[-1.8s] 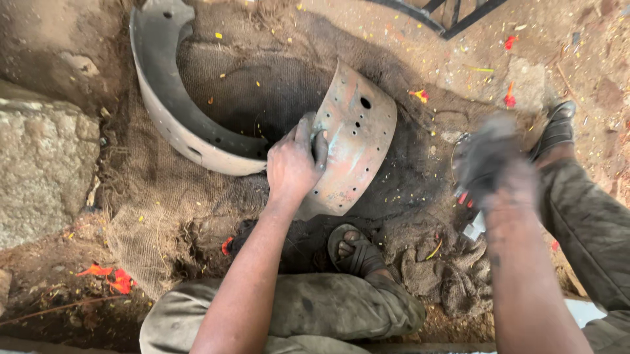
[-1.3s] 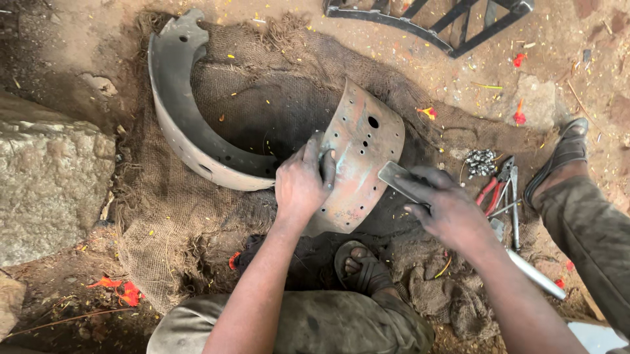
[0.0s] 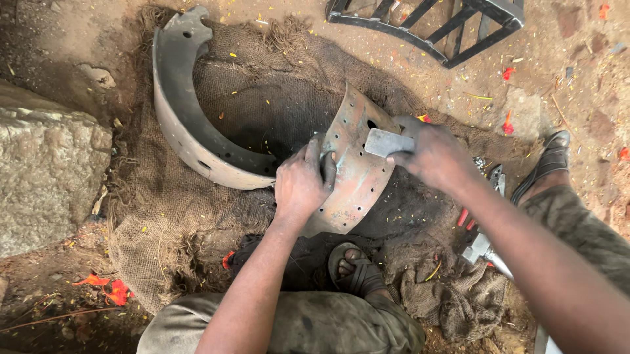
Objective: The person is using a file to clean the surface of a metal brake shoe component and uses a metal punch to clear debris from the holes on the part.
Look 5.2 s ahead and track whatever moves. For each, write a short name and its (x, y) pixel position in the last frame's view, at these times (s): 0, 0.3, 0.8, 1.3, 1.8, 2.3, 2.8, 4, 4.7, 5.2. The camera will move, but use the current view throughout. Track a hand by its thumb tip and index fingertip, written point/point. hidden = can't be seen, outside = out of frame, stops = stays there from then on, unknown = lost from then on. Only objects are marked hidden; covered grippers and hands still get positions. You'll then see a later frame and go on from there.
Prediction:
rusty perforated brake shoe with blue streak: (356, 162) (357, 162) (359, 163) (358, 164) (355, 163) (347, 166) (349, 171) (342, 180) (366, 147) (350, 150)
flat metal scraper file: (390, 144) (379, 135) (391, 146) (391, 146) (386, 177) (359, 157) (368, 142) (359, 112) (337, 154) (364, 167)
left hand: (328, 155)/(319, 135) (327, 154)/(318, 135) (332, 155)/(322, 136) (329, 154)/(320, 137) (328, 157)/(320, 138) (312, 153)/(309, 126) (315, 163)/(301, 124) (309, 148)/(299, 120) (337, 104)/(336, 95) (331, 111)/(333, 102)
right hand: (389, 157)/(394, 132) (398, 145)/(393, 128) (397, 157)/(395, 138) (392, 164)/(397, 150) (386, 198)/(380, 174) (356, 175)/(346, 151) (378, 144)/(380, 128) (345, 119)/(345, 115) (312, 187)/(305, 175) (338, 175)/(336, 171)

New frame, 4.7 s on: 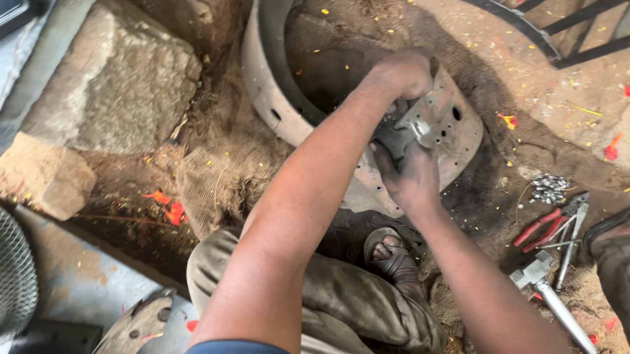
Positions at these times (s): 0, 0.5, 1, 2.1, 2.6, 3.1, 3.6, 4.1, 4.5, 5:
rusty perforated brake shoe with blue streak: (433, 138) (414, 138) (419, 137) stops
flat metal scraper file: (406, 134) (430, 153) (420, 150) (465, 175) (476, 193) (449, 213) (423, 227) (440, 214) (430, 194) (414, 179)
left hand: (416, 85)/(417, 77) (407, 92)/(411, 85) (413, 98)/(409, 89) (411, 101)/(411, 86) (420, 98)/(405, 92) (411, 97)/(403, 90) (403, 97)/(401, 86) (400, 99)/(402, 86) (408, 96)/(401, 92) (411, 95)/(401, 91)
right hand: (370, 160)/(365, 147) (400, 155)/(398, 150) (414, 143)/(415, 135) (457, 166)/(453, 161) (454, 186)/(446, 181) (416, 209)/(411, 198) (396, 220)/(399, 211) (409, 209)/(408, 196) (414, 185)/(411, 173) (383, 178)/(383, 165)

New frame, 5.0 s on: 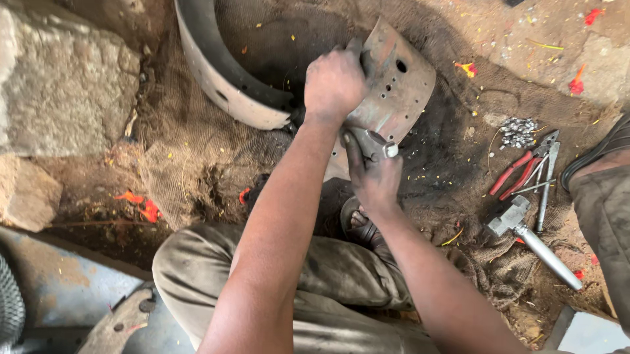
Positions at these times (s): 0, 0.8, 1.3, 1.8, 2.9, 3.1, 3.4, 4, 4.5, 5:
rusty perforated brake shoe with blue streak: (381, 102) (378, 100) (377, 98) (374, 105) (370, 109) (368, 118) (382, 119) (366, 121) stops
flat metal scraper file: (372, 144) (364, 128) (340, 139) (386, 139) (444, 145) (398, 171) (410, 172) (424, 201) (417, 206) (365, 195)
left hand: (360, 58)/(352, 56) (358, 61)/(358, 54) (361, 50)/(358, 49) (364, 56)/(357, 52) (365, 61)/(354, 59) (353, 75)/(342, 59) (328, 130)/(323, 104) (332, 125)/(330, 105) (322, 122)/(336, 85) (323, 121)/(328, 107)
right hand: (341, 147)/(339, 135) (333, 135)/(329, 124) (318, 147)/(320, 138) (373, 134)/(370, 126) (425, 150)/(419, 146) (381, 176)/(380, 169) (389, 174)/(388, 168) (426, 203)/(422, 191) (422, 225)/(422, 199) (381, 208)/(371, 190)

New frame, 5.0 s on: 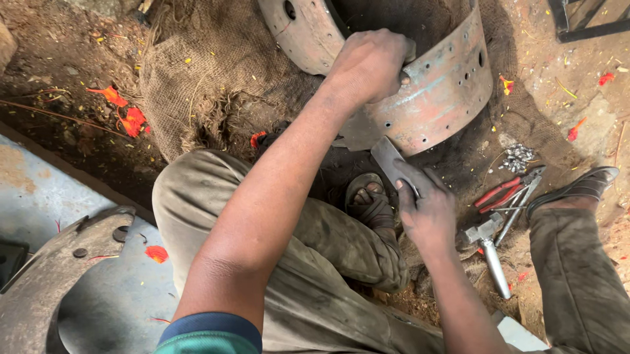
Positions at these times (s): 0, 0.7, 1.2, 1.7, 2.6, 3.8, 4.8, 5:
flat metal scraper file: (396, 167) (392, 171) (392, 176) (416, 180) (397, 169) (364, 133) (444, 126) (446, 127)
right hand: (407, 186)/(404, 165) (403, 192)/(398, 173) (403, 197)/(395, 179) (419, 196)/(414, 177) (402, 183)/(396, 166) (374, 150)/(369, 135) (444, 129)/(465, 110) (427, 119)/(436, 106)

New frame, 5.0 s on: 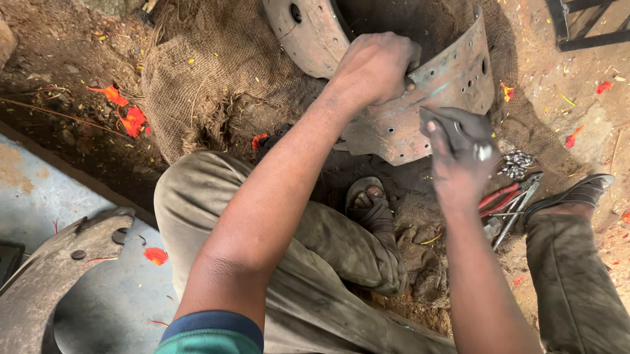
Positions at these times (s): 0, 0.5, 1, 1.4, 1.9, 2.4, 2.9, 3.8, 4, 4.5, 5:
flat metal scraper file: (455, 133) (407, 116) (387, 129) (385, 138) (379, 151) (396, 167) (399, 174) (376, 177) (376, 173) (354, 172) (351, 168)
left hand: (403, 81)/(407, 63) (403, 86)/(400, 70) (394, 82)/(399, 69) (396, 73)/(401, 66) (392, 73)/(398, 67) (394, 71)/(402, 64) (398, 72)/(401, 62) (391, 72)/(398, 63) (396, 72)/(398, 61) (395, 71)/(404, 63) (393, 76)/(399, 68)
right hand: (435, 124)/(445, 112) (381, 117)/(383, 106) (371, 128)/(371, 117) (368, 140)/(368, 130) (368, 146)/(370, 133) (373, 154)/(374, 146) (388, 167)/(386, 157) (366, 167)/(366, 157) (364, 167)/(366, 151) (351, 163)/(355, 151) (344, 154)/(347, 141)

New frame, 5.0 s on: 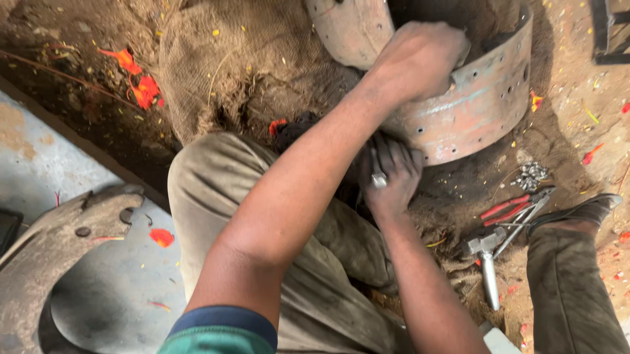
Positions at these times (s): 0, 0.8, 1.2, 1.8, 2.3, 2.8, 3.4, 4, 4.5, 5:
flat metal scraper file: (375, 163) (372, 158) (382, 157) (384, 158) (405, 151) (410, 145) (425, 153) (394, 168) (389, 168) (408, 170)
left hand: (434, 71)/(442, 63) (430, 66)/(441, 62) (433, 62)/(444, 55) (440, 57)/(445, 52) (430, 61)/(442, 57) stops
right hand: (370, 148)/(375, 135) (370, 144)/(377, 135) (371, 140)/(374, 129) (374, 142)/(375, 132) (385, 141)/(388, 136) (394, 132)/(397, 125) (406, 141)/(408, 135) (383, 159)/(387, 153) (378, 157)/(384, 143) (387, 157)/(389, 147)

